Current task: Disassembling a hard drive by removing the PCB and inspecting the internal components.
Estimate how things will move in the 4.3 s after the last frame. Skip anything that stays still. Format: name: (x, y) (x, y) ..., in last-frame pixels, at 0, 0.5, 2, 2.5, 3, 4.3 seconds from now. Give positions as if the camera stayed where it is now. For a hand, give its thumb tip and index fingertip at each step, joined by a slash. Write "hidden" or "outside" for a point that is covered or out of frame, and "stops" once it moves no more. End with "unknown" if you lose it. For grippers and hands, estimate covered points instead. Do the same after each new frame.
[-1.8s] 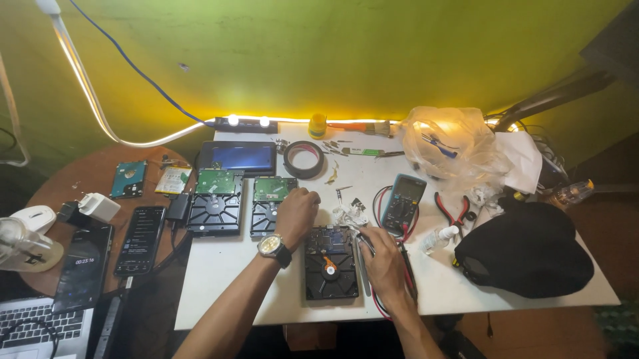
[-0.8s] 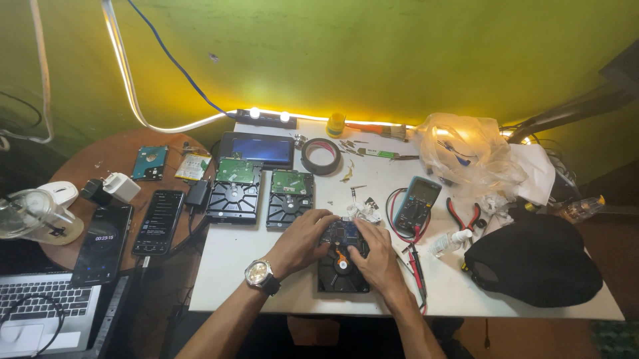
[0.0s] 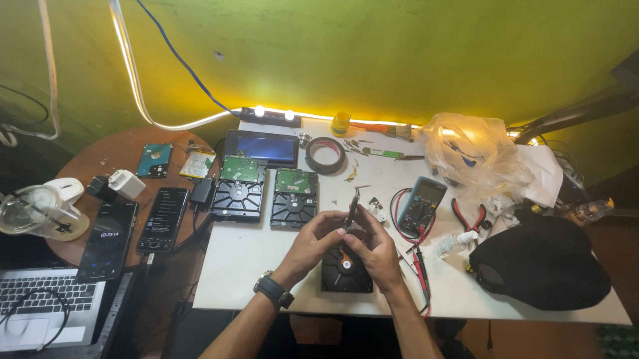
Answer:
left hand: (347, 233)/(346, 212) (334, 225)/(338, 213) (333, 207)/(331, 207) (345, 200)/(341, 203) (342, 201)/(342, 203) (333, 206)/(345, 203)
right hand: (341, 236)/(356, 204) (343, 240)/(361, 202) (363, 221)/(368, 206) (375, 217)/(380, 202) (379, 217)/(383, 202) (340, 236)/(344, 214)

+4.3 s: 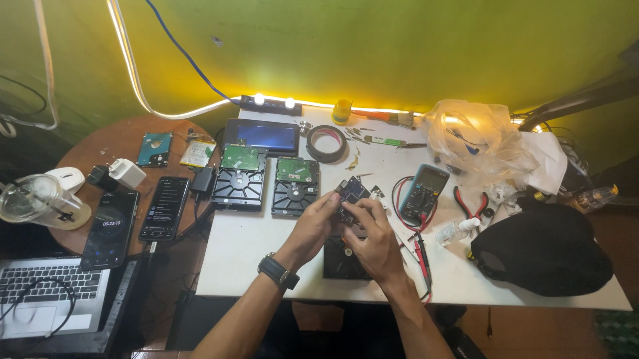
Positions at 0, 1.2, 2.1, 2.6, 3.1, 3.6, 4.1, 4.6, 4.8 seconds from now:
blue hard drive circuit board: (348, 198) (340, 221) (342, 214) stops
left hand: (334, 195)/(347, 192) (327, 224)/(326, 200) (322, 229)/(323, 195) (326, 227)/(323, 196) (325, 227)/(322, 195) (326, 227)/(327, 200) (324, 224)/(326, 207) stops
right hand: (341, 225)/(345, 204) (357, 224)/(359, 208) (361, 232)/(366, 210) (360, 232)/(366, 210) (360, 232)/(365, 209) (361, 232)/(367, 213) (360, 229)/(362, 218) (360, 229)/(364, 212) (359, 228)/(364, 212)

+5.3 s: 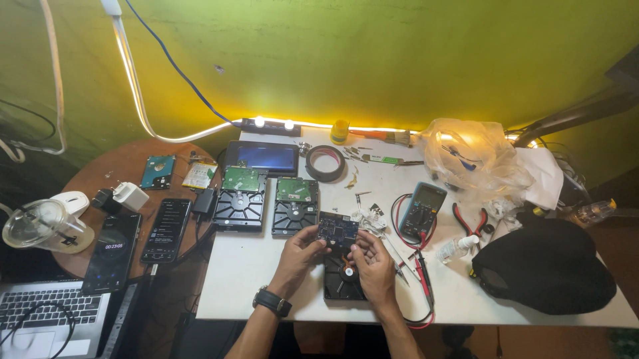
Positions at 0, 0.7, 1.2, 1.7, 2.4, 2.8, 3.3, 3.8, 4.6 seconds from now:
right hand: (354, 247)/(359, 231) (355, 248)/(359, 231) (356, 247)/(358, 231) (357, 247)/(360, 231) (358, 248)/(363, 233) (359, 248)/(362, 234) (355, 248)/(352, 238) (353, 245)/(350, 241) (359, 245)/(363, 230)

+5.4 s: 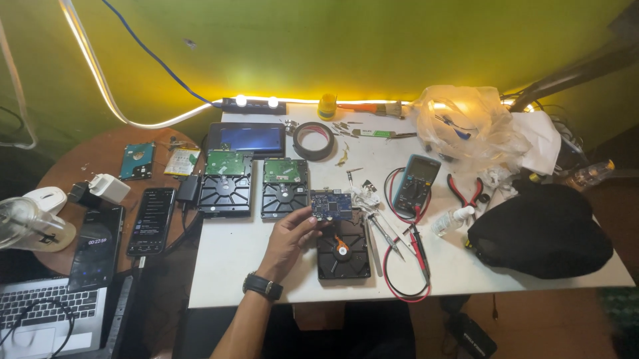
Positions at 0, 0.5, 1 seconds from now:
left hand: (317, 221)/(317, 208) (322, 227)/(315, 217) (319, 241)/(321, 242)

